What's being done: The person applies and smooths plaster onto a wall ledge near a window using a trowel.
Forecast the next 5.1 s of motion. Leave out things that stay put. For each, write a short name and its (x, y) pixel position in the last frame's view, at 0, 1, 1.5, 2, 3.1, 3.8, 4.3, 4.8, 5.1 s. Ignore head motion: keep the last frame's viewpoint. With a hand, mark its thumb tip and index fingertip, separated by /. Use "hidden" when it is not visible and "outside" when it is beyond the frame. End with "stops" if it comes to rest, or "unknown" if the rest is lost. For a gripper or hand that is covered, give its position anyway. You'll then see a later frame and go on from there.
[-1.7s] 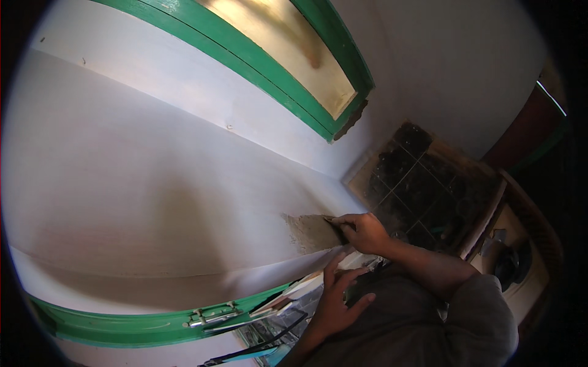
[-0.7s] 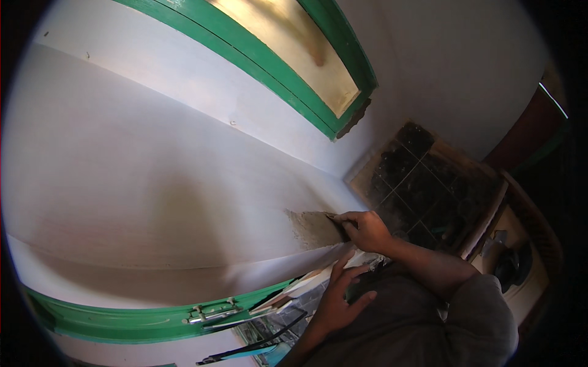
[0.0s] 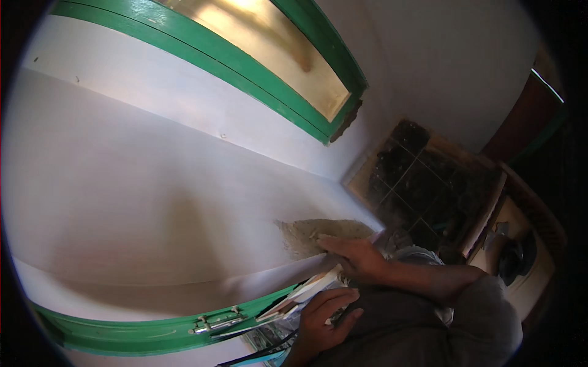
small flat plastering trowel: (327, 244) (337, 237) (334, 239) (337, 235) (339, 232) (330, 237) (327, 245) (343, 242) (344, 243)
left hand: (363, 310)/(357, 291) (370, 295)/(368, 280) (362, 295)/(359, 283) (373, 296)/(372, 279) (371, 295)/(370, 277) (372, 306)/(373, 285) (373, 312)/(375, 292) (377, 312)/(379, 293) (376, 315)/(377, 297)
right hand: (340, 253)/(327, 237) (340, 243)/(330, 230) (343, 245)/(331, 230) (349, 245)/(336, 231) (340, 240)/(327, 228) (336, 247)/(320, 233) (339, 256)/(324, 241) (351, 256)/(337, 240) (354, 259)/(338, 243)

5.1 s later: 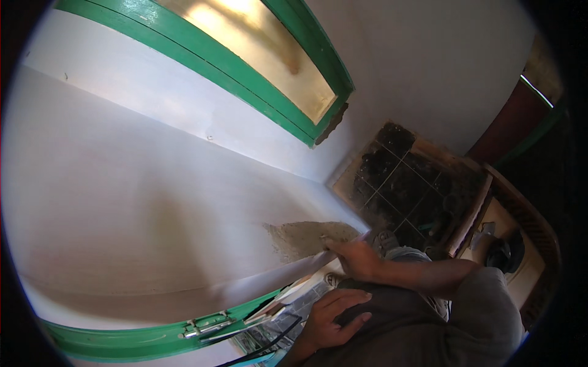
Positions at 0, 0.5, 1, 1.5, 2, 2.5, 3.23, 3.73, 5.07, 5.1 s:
small flat plastering trowel: (332, 245) (323, 245) (326, 241) (316, 241) (316, 241) (316, 238) (303, 248) (302, 245) (314, 220) (314, 220)
left hand: (367, 315)/(368, 297) (367, 319)/(368, 301) (367, 317)/(367, 301) (362, 318)/(361, 303) (354, 322)/(355, 308) (356, 317)/(355, 302) stops
right hand: (342, 261)/(325, 245) (333, 256)/(321, 241) (332, 248)/(320, 236) (326, 254)/(313, 239) (326, 252)/(312, 241) (317, 251)/(303, 236) (310, 259)/(295, 243) (308, 257)/(293, 241) (312, 223)/(315, 213) (312, 223)/(316, 212)

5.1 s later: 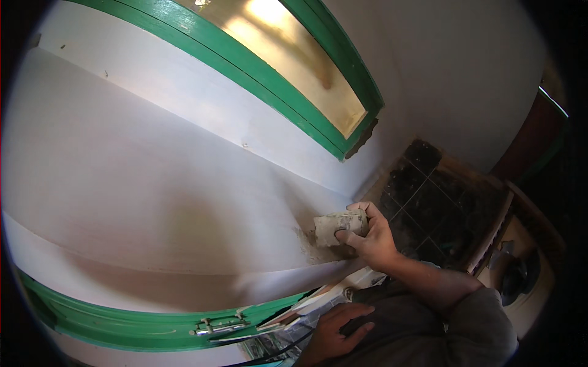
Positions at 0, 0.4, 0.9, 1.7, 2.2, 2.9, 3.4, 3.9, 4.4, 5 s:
small flat plastering trowel: (340, 228) (343, 231) (340, 241) (332, 243) (320, 247) (318, 247) (325, 250) (324, 243) (326, 251) (324, 251)
right hand: (339, 230)/(343, 220) (342, 228)/(342, 223) (345, 227)/(344, 220) (338, 240)/(337, 227) (326, 254)/(318, 243) (330, 259)/(315, 243) (333, 253)/(321, 242) (333, 252)/(321, 238) (334, 259)/(320, 241) (337, 261)/(323, 244)

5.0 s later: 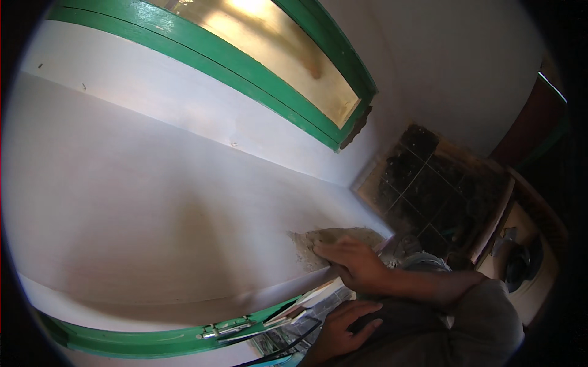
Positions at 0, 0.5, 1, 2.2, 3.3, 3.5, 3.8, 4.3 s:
small flat plastering trowel: (322, 252) (338, 245) (340, 249) (345, 240) (355, 244) (337, 253) (364, 238) hidden
left hand: (377, 321)/(377, 305) (381, 320)/(381, 305) (381, 319)/(381, 302) (378, 318)/(379, 300) (383, 315)/(385, 299) (379, 314)/(380, 299) (369, 313)/(369, 299) (381, 299)/(378, 287)
right hand: (337, 261)/(321, 245) (343, 260)/(328, 243) (350, 260)/(336, 245) (346, 250)/(334, 236) (359, 257)/(348, 241) (354, 262)/(341, 248) (371, 236)/(365, 231) (370, 229)/(370, 227)

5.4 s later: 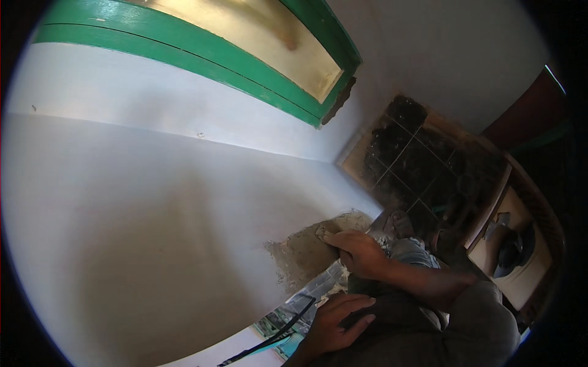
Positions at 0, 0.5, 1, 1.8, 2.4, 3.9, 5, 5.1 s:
small flat plastering trowel: (329, 238) (346, 235) (362, 221) (337, 237) (337, 232) (340, 238) stops
left hand: (372, 317)/(373, 299) (378, 315)/(381, 295) (374, 317)/(375, 298) (379, 320)/(380, 301) (383, 317)/(384, 297) (375, 321)/(377, 302) (381, 325)/(382, 308) (381, 323)/(381, 307)
right hand: (344, 240)/(334, 231) (351, 237)/(342, 228) (357, 222)/(358, 213) (347, 238)/(334, 230) (346, 230)/(334, 223) (351, 242)/(339, 233) (349, 249)/(330, 235) (350, 248)/(330, 233)

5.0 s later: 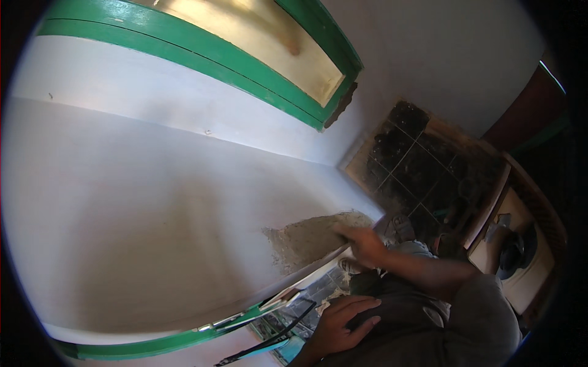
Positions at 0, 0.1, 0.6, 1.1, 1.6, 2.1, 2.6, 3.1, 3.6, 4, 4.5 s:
small flat plastering trowel: (343, 233) (342, 233) (313, 240) (340, 225) (326, 234) (325, 231) (332, 229) (319, 244) (346, 234) (327, 241) (338, 234)
left hand: (376, 318)/(377, 300) (376, 317)/(377, 299) (374, 314)/(374, 297) (374, 308)/(374, 291) (372, 300)/(372, 281) (373, 299)/(375, 279) (373, 303)/(375, 283) (375, 311)/(377, 292) stops
right hand: (347, 244)/(328, 229) (347, 243)/(329, 228) (339, 245)/(320, 238) (343, 236)/(327, 223) (339, 236)/(325, 220) (338, 240)/(321, 227) (341, 241)/(323, 227) (342, 245)/(323, 229) (349, 252)/(332, 236) (348, 256)/(329, 242) (348, 249)/(330, 231)

